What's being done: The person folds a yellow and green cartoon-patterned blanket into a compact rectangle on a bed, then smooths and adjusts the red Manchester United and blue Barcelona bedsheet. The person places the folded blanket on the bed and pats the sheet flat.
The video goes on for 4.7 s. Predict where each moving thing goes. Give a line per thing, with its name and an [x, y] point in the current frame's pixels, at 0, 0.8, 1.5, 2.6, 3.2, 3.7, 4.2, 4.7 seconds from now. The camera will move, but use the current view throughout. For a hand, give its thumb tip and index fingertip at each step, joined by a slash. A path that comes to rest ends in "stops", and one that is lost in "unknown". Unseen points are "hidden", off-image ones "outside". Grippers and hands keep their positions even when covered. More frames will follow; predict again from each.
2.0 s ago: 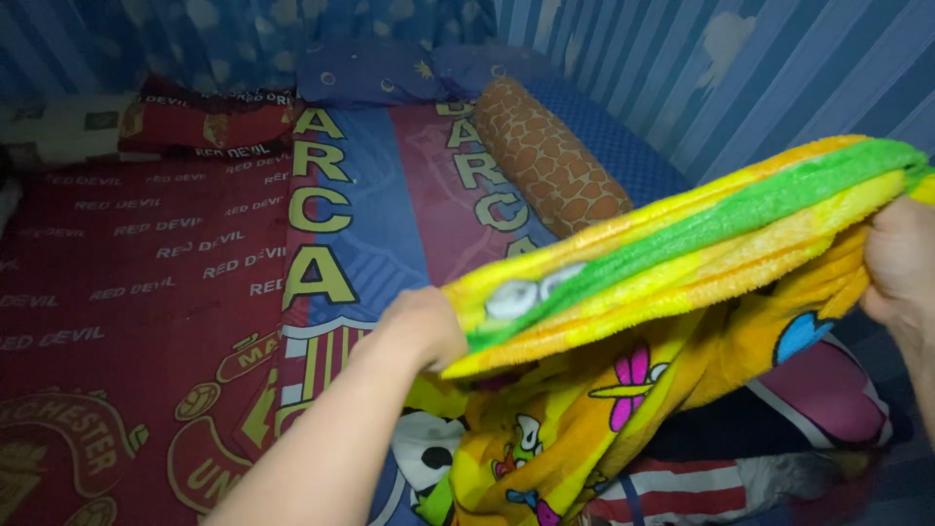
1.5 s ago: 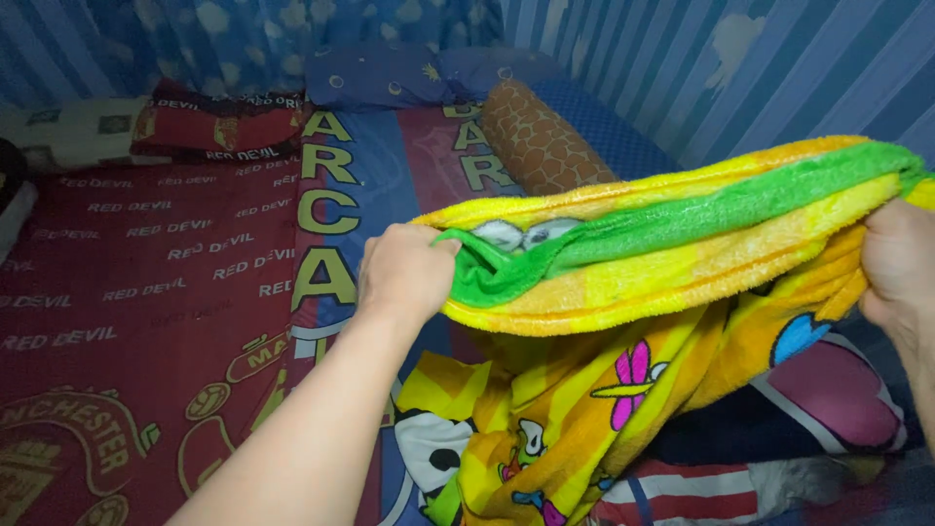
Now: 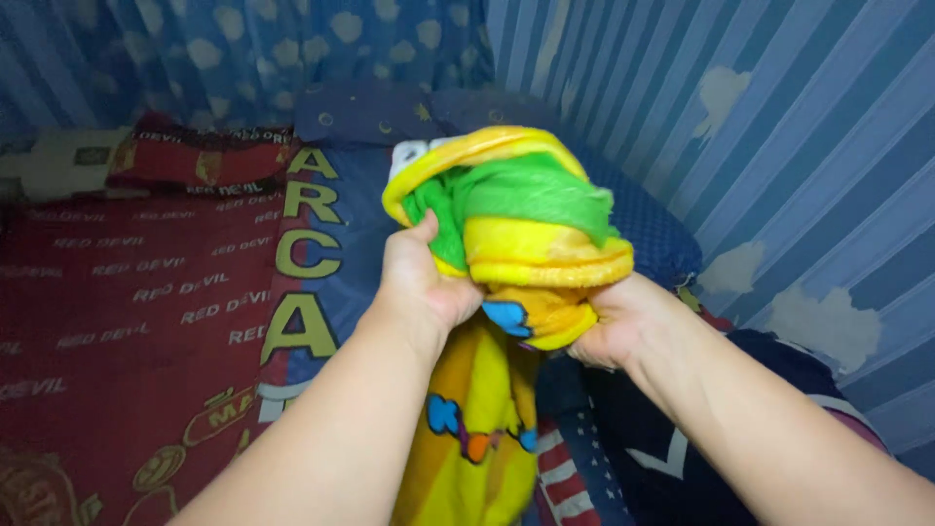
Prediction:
yellow and green cartoon blanket: [504, 256] [446, 223] [423, 402] [436, 451] [449, 394] [456, 343] [432, 187] [415, 180]
left hand: [434, 210]/[481, 193] [316, 146]/[391, 137] [198, 413]/[216, 382] [167, 439]/[232, 408] [200, 372]/[267, 357] [307, 308]/[336, 297] [246, 136]/[268, 124] [242, 154]/[257, 124]
right hand: [544, 230]/[509, 240] [517, 230]/[487, 243] [594, 454]/[584, 423] [632, 500]/[674, 503] [630, 401]/[602, 406] [574, 307]/[544, 303] [570, 118]/[542, 112] [570, 140]/[555, 139]

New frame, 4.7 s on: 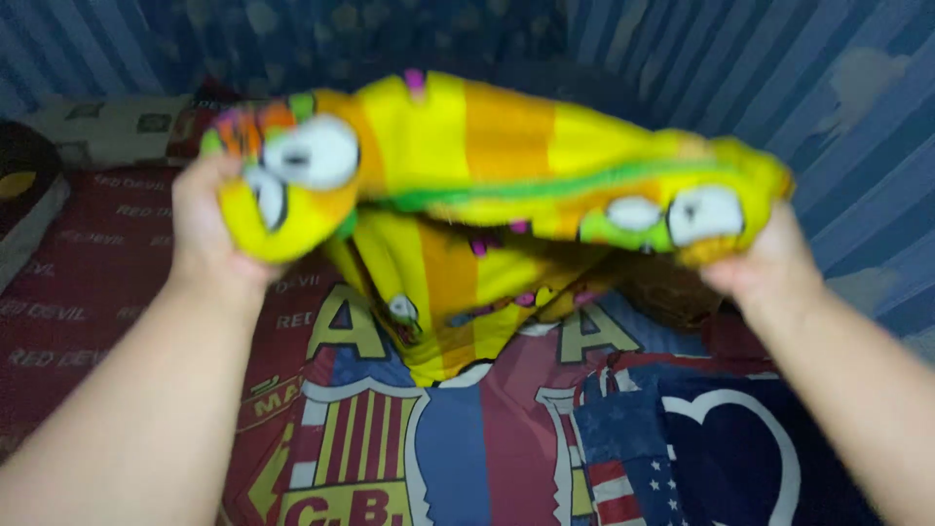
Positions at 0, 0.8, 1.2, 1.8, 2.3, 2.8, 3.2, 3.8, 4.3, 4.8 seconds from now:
yellow and green cartoon blanket: [482, 197] [495, 472] outside outside [530, 520] [531, 503] [536, 507] [533, 498] [530, 503] [535, 512]
left hand: [238, 154]/[266, 108] [280, 474]/[257, 447] outside outside/[323, 525] [403, 513]/[381, 439] [411, 453]/[387, 421] [428, 472]/[390, 468] [409, 423]/[438, 460] [364, 427]/[342, 442] [422, 466]/[400, 465]
right hand: [719, 147]/[691, 144] outside/[754, 474] outside outside outside/[680, 455] [635, 448]/[652, 414] [614, 440]/[653, 439] [630, 412]/[638, 433] [711, 468]/[719, 452] [641, 454]/[677, 442]

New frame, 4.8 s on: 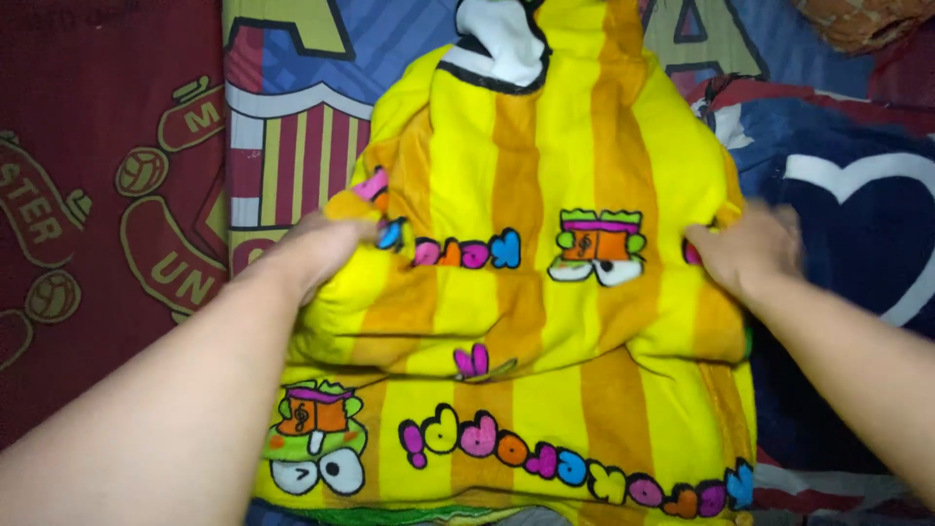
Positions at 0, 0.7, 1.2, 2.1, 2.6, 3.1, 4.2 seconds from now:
yellow and green cartoon blanket: [526, 292] [530, 336] [576, 360] [476, 446] [491, 520] [511, 453] [466, 446]
left hand: [377, 239]/[354, 230] [575, 266]/[530, 205] [617, 299]/[614, 228] [281, 316]/[377, 260] [444, 267]/[488, 298] [205, 211]/[282, 191] [368, 452]/[381, 427]
right hand: [688, 230]/[747, 217] [603, 335]/[575, 319] [690, 179]/[690, 85] [559, 259]/[532, 277] [415, 487]/[379, 399] [688, 301]/[669, 294] [549, 280]/[532, 273]

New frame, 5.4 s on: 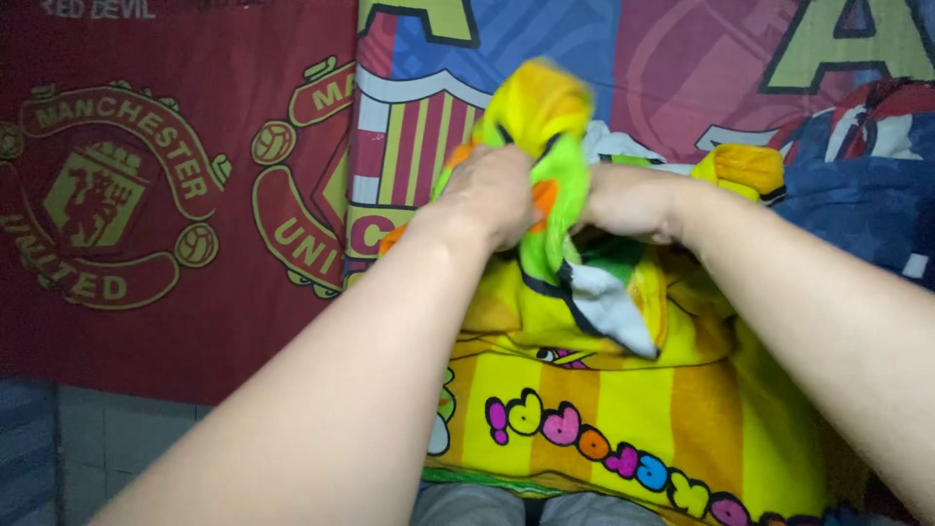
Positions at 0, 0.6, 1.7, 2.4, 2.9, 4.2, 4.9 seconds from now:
yellow and green cartoon blanket: [599, 314] [616, 300] outside [702, 518] [685, 465] [672, 458] [726, 389]
left hand: [527, 206]/[521, 177] [450, 172]/[436, 159] unknown
right hand: [555, 219]/[535, 210] [830, 112]/[821, 104] outside [656, 440]/[622, 370] [894, 279]/[884, 258] [705, 371]/[684, 333] [660, 435]/[633, 392]

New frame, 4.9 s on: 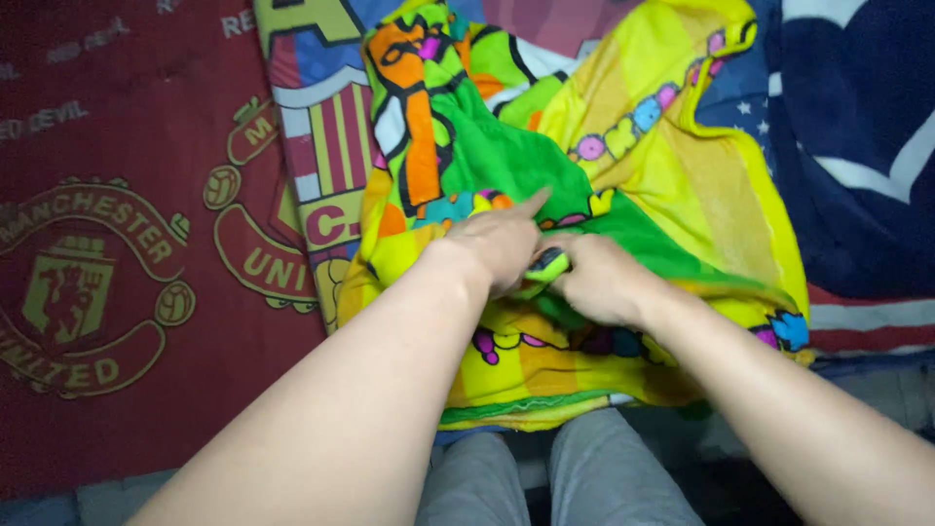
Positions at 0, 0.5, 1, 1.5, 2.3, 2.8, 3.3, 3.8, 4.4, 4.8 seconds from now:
yellow and green cartoon blanket: [584, 226] [559, 225] [563, 258] [562, 257] [560, 230] [568, 239] [587, 214] [597, 234] [588, 222] [592, 230]
left hand: [513, 263]/[531, 245] [480, 260]/[478, 249] [487, 233]/[485, 215] [473, 259]/[487, 234] [456, 265]/[472, 242] [464, 259]/[478, 235] [508, 137]/[530, 112] [513, 72]/[523, 41] outside outside
right hand: [553, 278]/[530, 258] [570, 237]/[557, 214] [545, 243]/[527, 219] [535, 211]/[530, 222] [723, 18]/[646, 16] [602, 164]/[597, 220] outside [775, 52]/[790, 2] [545, 250]/[546, 234] [674, 142]/[659, 136]

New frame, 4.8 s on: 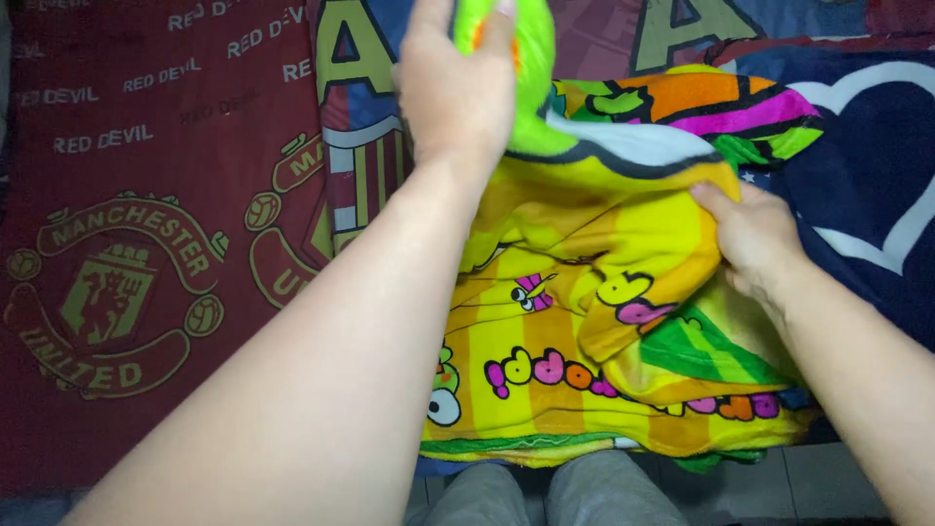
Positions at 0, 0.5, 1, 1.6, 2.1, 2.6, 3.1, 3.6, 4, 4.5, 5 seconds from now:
yellow and green cartoon blanket: [614, 263] [621, 255] [604, 263] [617, 265] [597, 265] [581, 269] [576, 250] [590, 254] [579, 230] [589, 218] [554, 197]
left hand: [505, 9]/outside outside outside [598, 62]/[575, 100] [415, 65]/[411, 106] [392, 78]/[385, 107] [500, 155]/[472, 158] [583, 133]/[541, 130] [581, 84]/[567, 84] [571, 78]/[542, 65] [401, 186]/[389, 174]
right hand: [696, 186]/[682, 180] [575, 291]/[561, 284] [613, 254]/[607, 229] [622, 92]/[593, 76] [669, 119]/[670, 107] [557, 158]/[547, 176] unknown

